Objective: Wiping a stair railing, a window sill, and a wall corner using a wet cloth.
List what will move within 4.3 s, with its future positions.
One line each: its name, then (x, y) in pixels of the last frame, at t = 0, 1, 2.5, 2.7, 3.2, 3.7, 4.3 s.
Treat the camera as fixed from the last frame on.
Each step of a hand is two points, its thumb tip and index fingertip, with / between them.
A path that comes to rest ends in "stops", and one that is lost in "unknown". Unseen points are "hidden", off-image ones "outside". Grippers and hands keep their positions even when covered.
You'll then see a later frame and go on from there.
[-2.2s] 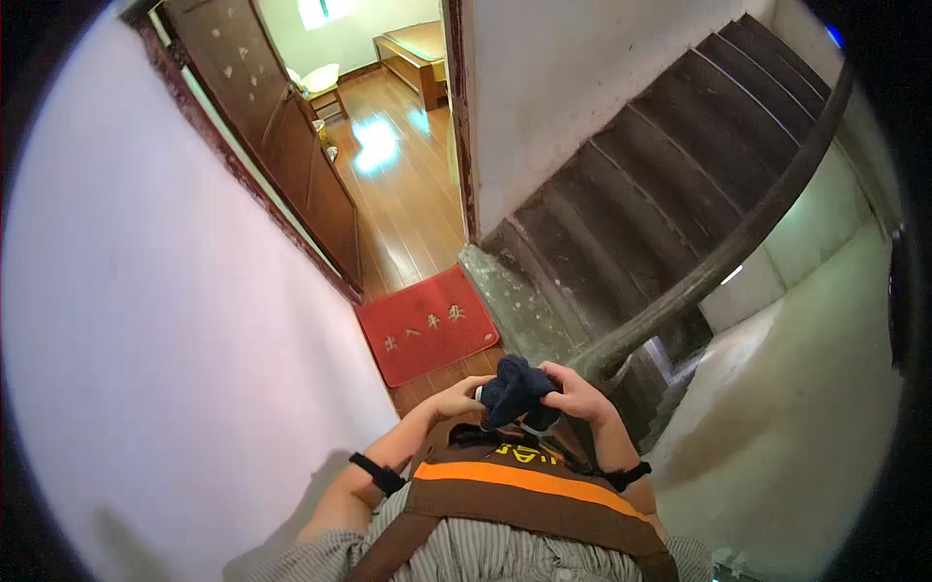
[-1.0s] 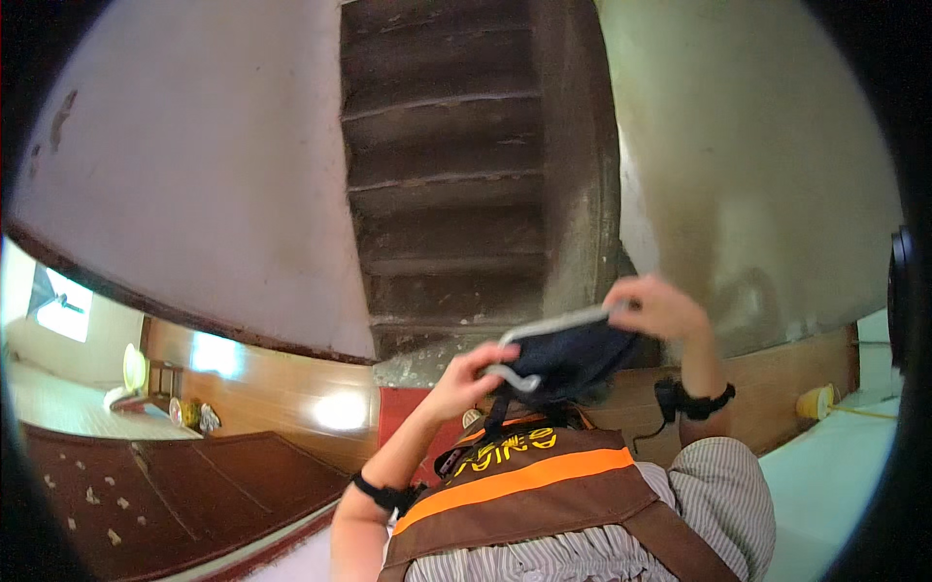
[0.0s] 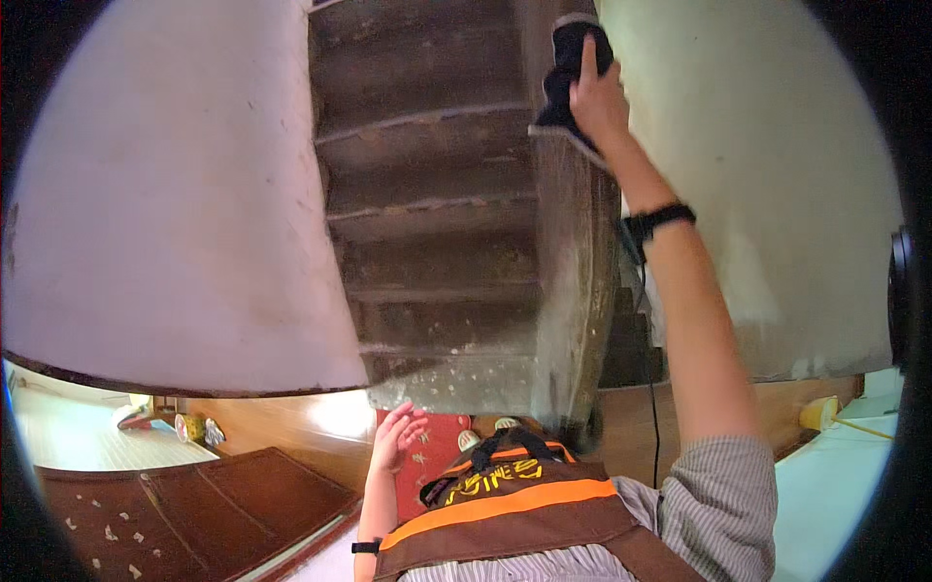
navy and green cleaning cloth: (574, 84) hidden (584, 242) (577, 319) (565, 404) (568, 395) (549, 370)
left hand: (406, 414)/(408, 401) (413, 440)/(411, 430) (414, 457)/(414, 443) (417, 463)/(418, 450) (414, 448)/(417, 435) (452, 339)/(455, 313) (515, 60)/(466, 46)
right hand: (576, 78)/(593, 36) outside (582, 274)/(623, 249) (573, 353)/(609, 333) (562, 428)/(590, 413) (565, 419)/(586, 395) (535, 388)/(546, 360)

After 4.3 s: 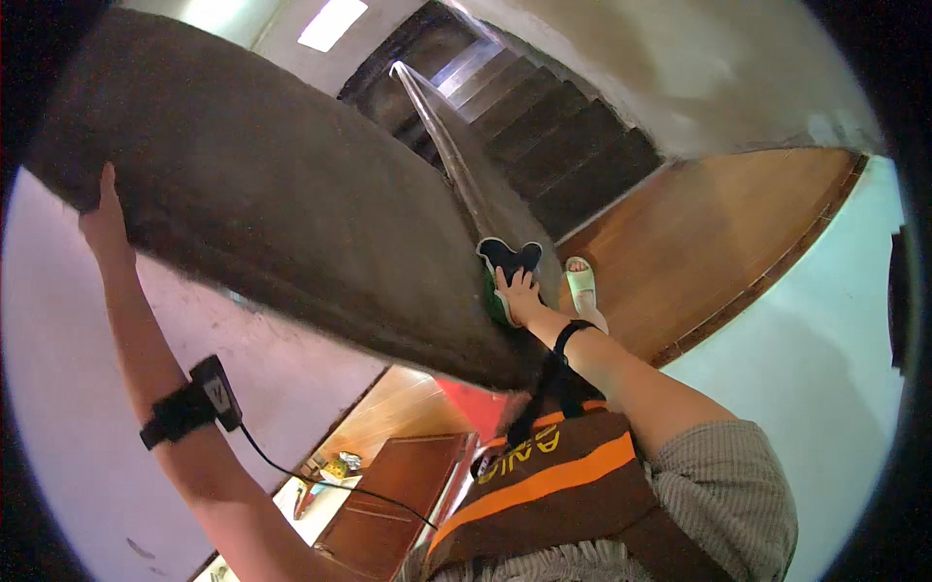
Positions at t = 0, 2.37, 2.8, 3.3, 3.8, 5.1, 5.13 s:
navy and green cleaning cloth: (507, 271) (540, 346) (533, 349) (348, 260) (180, 186) hidden hidden
right hand: (503, 300)/(495, 264) (559, 396)/(554, 362) (538, 359)/(542, 343) (324, 254)/(306, 232) (200, 202)/(137, 209) unknown

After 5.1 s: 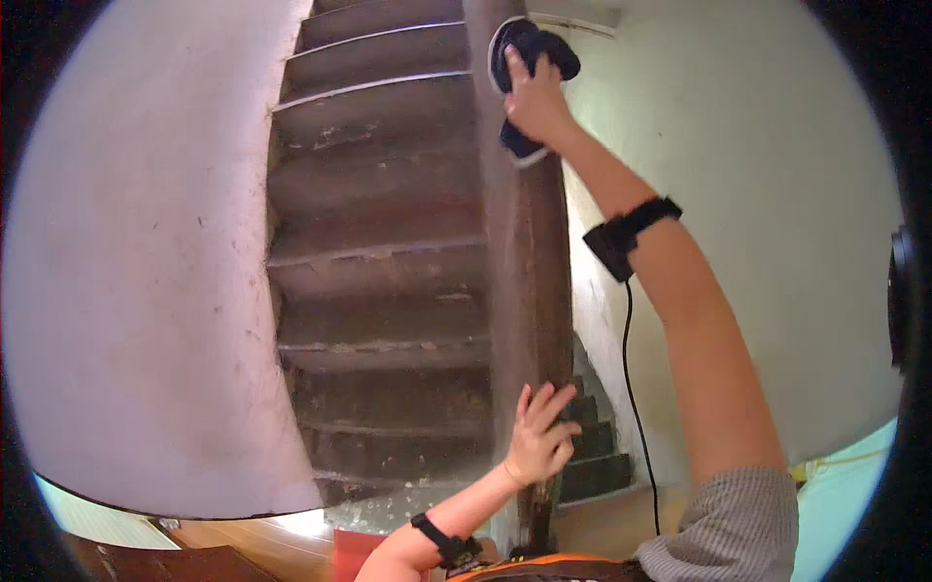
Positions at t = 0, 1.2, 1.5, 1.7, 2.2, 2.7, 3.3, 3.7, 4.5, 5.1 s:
navy and green cleaning cloth: (530, 79) (530, 510) (529, 515) stops
left hand: (564, 434)/(575, 427) (564, 291)/(515, 248) (558, 291)/(510, 247) (559, 292)/(510, 247) (562, 292)/(515, 251) stops
right hand: (510, 90)/(507, 46) (503, 553)/(507, 535) (504, 556)/(507, 543) stops

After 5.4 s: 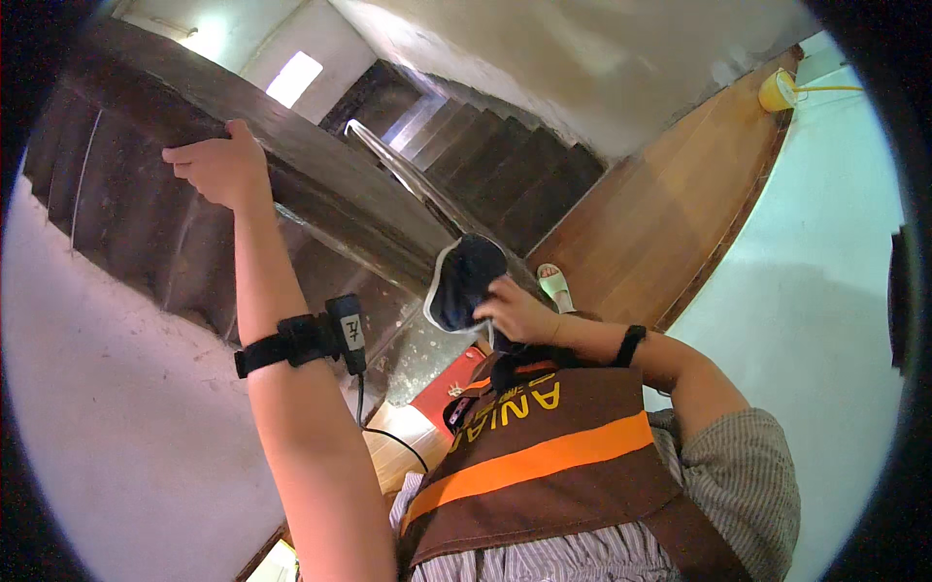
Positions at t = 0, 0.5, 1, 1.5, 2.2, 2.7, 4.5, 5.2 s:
navy and green cleaning cloth: (466, 284) (551, 291) (536, 294) (531, 288) (532, 288) (527, 283) (374, 237) (191, 116)
right hand: (493, 321)/(476, 310) (550, 341)/(537, 317) (541, 321)/(524, 298) (534, 318)/(517, 293) (533, 317)/(517, 291) (526, 307)/(510, 282) (389, 276)/(351, 266) (181, 130)/(156, 134)

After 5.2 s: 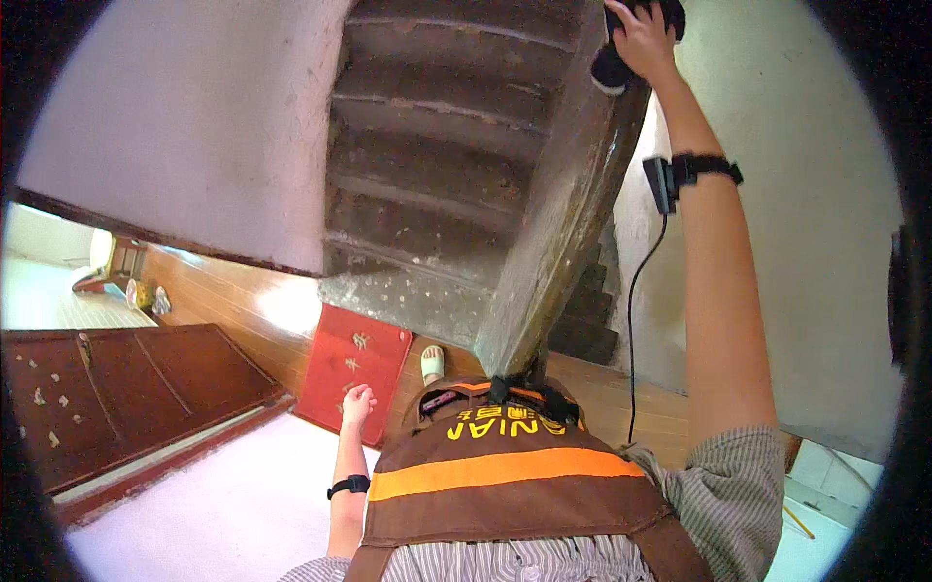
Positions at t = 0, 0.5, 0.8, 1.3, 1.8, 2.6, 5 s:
navy and green cleaning cloth: (636, 35) (617, 143) (613, 151) (606, 148) (584, 214) (593, 110) (505, 351)
left hand: (368, 385)/(367, 382) (346, 402)/(345, 400) (345, 388)/(342, 385) (374, 397)/(369, 391) (542, 228)/(553, 207) (610, 101)/(591, 64) (506, 381)/(518, 368)
right hand: (623, 25)/outside (589, 170)/(581, 148) (584, 178)/(578, 157) (571, 178)/(568, 153) (556, 260)/(557, 225) (658, 12)/(677, 1) (664, 15)/(688, 6)

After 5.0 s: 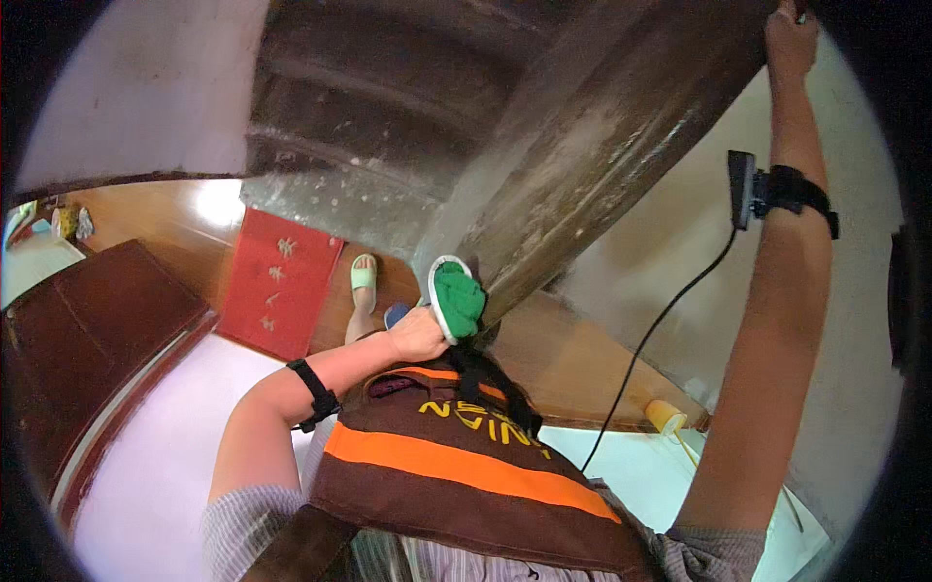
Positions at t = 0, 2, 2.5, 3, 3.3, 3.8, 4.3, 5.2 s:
navy and green cleaning cloth: (456, 298) (449, 310) (426, 336) (417, 345) (569, 317) (514, 337) (478, 272) (489, 293)
left hand: (454, 336)/(470, 322) (447, 338)/(461, 307) (429, 358)/(435, 345) (412, 370)/(416, 350) (532, 365)/(559, 345) (706, 76)/outside (723, 34)/outside (740, 76)/(709, 25)

